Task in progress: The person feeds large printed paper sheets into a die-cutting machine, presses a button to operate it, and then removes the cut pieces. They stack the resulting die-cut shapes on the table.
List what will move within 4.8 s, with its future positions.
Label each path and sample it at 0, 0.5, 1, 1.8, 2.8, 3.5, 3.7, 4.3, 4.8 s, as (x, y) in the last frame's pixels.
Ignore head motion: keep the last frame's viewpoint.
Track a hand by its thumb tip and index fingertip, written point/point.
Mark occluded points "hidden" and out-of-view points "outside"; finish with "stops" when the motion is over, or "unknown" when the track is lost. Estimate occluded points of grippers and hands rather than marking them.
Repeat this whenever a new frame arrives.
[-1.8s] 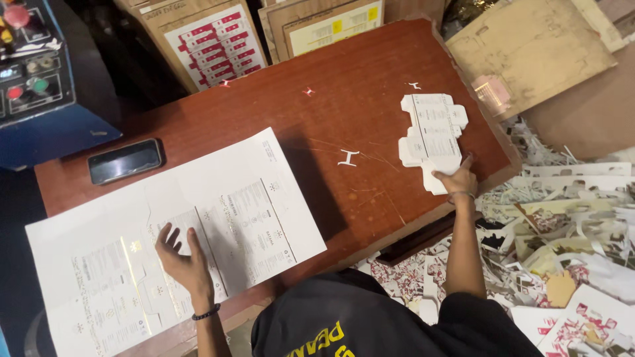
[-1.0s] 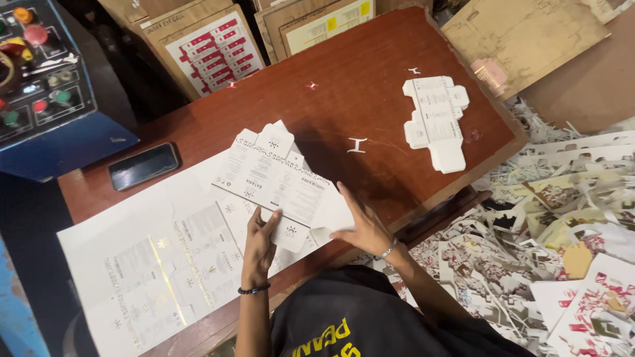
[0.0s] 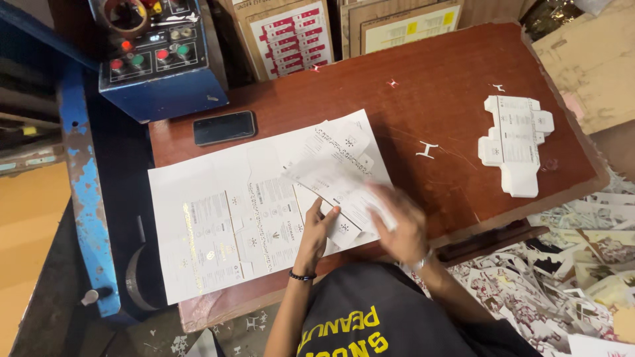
bunch of white die-cut carton blanks: (342, 186) (338, 190) (334, 181) (332, 175) (328, 194) (329, 200) (328, 200) stops
left hand: (336, 211)/(334, 197) (336, 219)/(338, 210) (339, 213)/(338, 201) (339, 212)/(336, 202) (339, 223)/(335, 212) (340, 228)/(336, 214) (338, 226)/(333, 213) (337, 230)/(336, 218) (332, 229)/(327, 215)
right hand: (369, 211)/(371, 186) (355, 239)/(345, 235) (369, 224)/(357, 212) (385, 193)/(369, 155) (353, 203)/(370, 160) (357, 207)/(370, 152) (349, 204)/(363, 147) (354, 213)/(354, 189) (342, 238)/(374, 160)

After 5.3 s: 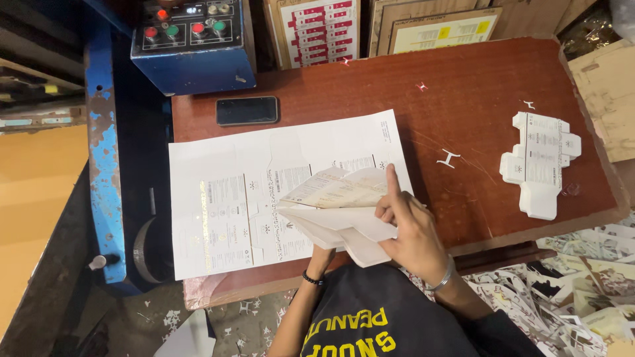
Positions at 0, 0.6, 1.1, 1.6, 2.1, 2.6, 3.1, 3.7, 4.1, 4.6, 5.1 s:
bunch of white die-cut carton blanks: (342, 206) (363, 190) (393, 173) (487, 61) (464, 78) stops
bunch of white die-cut carton blanks: hidden hidden (544, 157) (544, 157) (544, 157) (548, 158) (584, 147) (437, 174) (392, 172) (391, 183) (399, 162)
left hand: (344, 230)/(335, 212) (357, 219)/(353, 207) (386, 195)/(378, 179) (413, 198)/(400, 184) (414, 208)/(402, 195) (425, 218)/(413, 200) (437, 205)/(429, 189) (416, 197)/(412, 184) (377, 200)/(372, 187) (377, 228)/(382, 213) (388, 194)/(385, 181)
right hand: (374, 232)/(389, 166) (413, 206)/(433, 151) (445, 208)/(440, 193) (494, 102)/(497, 90) (513, 114)/(565, 100) (538, 143)/(598, 120) (621, 125)/outside (473, 152)/(491, 119) (425, 200)/(433, 181) (426, 245)/(418, 243) (444, 159)/(444, 136)

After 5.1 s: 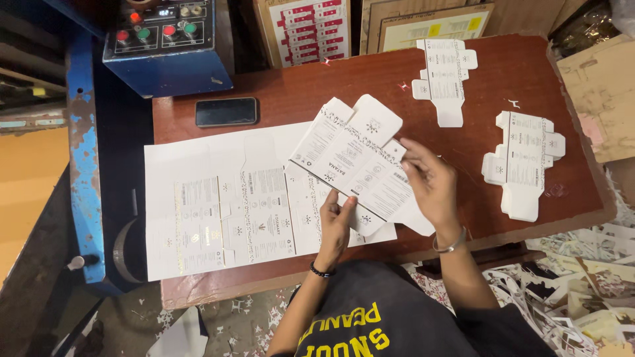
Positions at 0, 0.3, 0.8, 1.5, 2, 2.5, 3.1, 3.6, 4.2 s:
bunch of white die-cut carton blanks: (359, 167) (356, 166) (453, 69) (449, 78) stops
bunch of white die-cut carton blanks: (524, 161) (524, 161) (524, 161) (524, 161) (524, 161) (524, 161) (531, 157) (494, 167) (358, 189)
left hand: (353, 198)/(353, 183) (347, 194)/(345, 181) (366, 193)/(356, 175) (357, 196)/(349, 182) (358, 194)/(350, 180) (360, 195)/(354, 181) (358, 196)/(350, 181) (393, 197)/(388, 175) (346, 213)/(343, 206)
right hand: (403, 165)/(403, 141) (403, 168)/(408, 142) (466, 122)/(471, 109) (464, 99)/(468, 93) (516, 121)/(543, 114) (528, 151)/(589, 141) (533, 151)/(587, 129) (533, 139)/(558, 114) (371, 221)/(365, 208)

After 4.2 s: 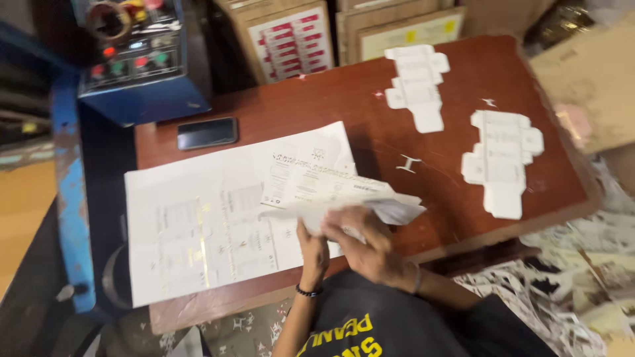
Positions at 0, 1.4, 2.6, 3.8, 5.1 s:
bunch of white die-cut carton blanks: (332, 198) (327, 203) (330, 214) (332, 206) (434, 62)
left hand: (326, 223)/(324, 216) (329, 227)/(327, 215) (335, 242)/(334, 235) (336, 221)/(330, 216) (360, 193)/(339, 177)
right hand: (337, 229)/(327, 217) (345, 241)/(350, 238) (355, 266)/(357, 269) (369, 214)/(364, 196) (443, 96)/(445, 82)

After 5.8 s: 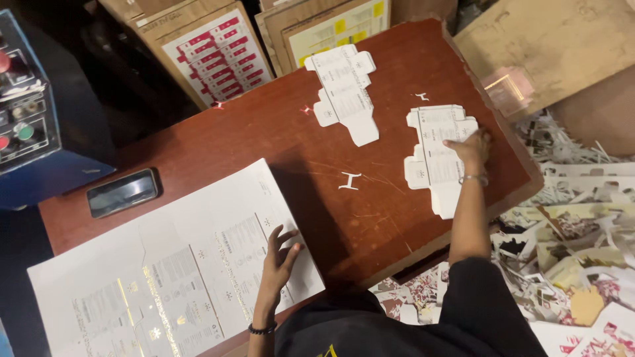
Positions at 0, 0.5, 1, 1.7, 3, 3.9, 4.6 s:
bunch of white die-cut carton blanks: (443, 154) (442, 162) (315, 213) (355, 93) (348, 99) stops
white die-cut carton blank: hidden hidden (447, 162) (447, 162) (358, 212) (257, 286) (272, 324)
bunch of white die-cut carton blanks: hidden hidden hidden hidden (359, 216) (254, 261) (265, 256)
left hand: (298, 245)/(283, 225) (319, 250)/(304, 225) (309, 224)/(304, 214) (330, 206)/(310, 189) (346, 240)/(342, 226) (279, 279)/(278, 267) (293, 289)/(294, 275)
right hand: (442, 141)/(483, 123) (464, 131)/(482, 123) (352, 199)/(359, 169) (370, 119)/(381, 110) (381, 170)/(393, 148) (273, 318)/(252, 320) outside

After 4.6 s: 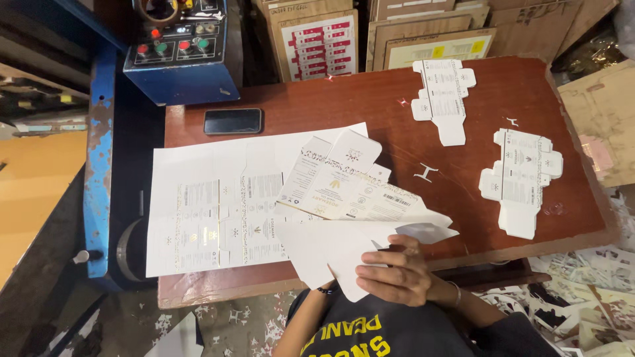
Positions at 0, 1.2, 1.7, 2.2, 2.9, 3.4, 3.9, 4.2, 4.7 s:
white die-cut carton blank: (347, 243) (336, 183) (526, 76) (440, 98) stops
bunch of white die-cut carton blanks: (352, 190) (358, 187) (348, 186) (352, 185) (365, 174) (335, 197) (340, 197) (357, 195) (415, 169)
left hand: (352, 239)/(355, 229) (345, 206)/(340, 201) (350, 206)/(344, 202) (356, 201)/(350, 199) (364, 197)/(359, 192) (347, 212)/(343, 202) (341, 226)/(340, 212) (354, 223)/(351, 210) (417, 191)/(411, 182)
right hand: (365, 285)/(361, 287) (389, 201)/(389, 189) (531, 103)/(543, 88) (453, 105)/(461, 94) (399, 140)/(398, 122) (380, 207)/(372, 188) (366, 234)/(347, 227) (382, 241)/(365, 238) (487, 200)/(497, 176)

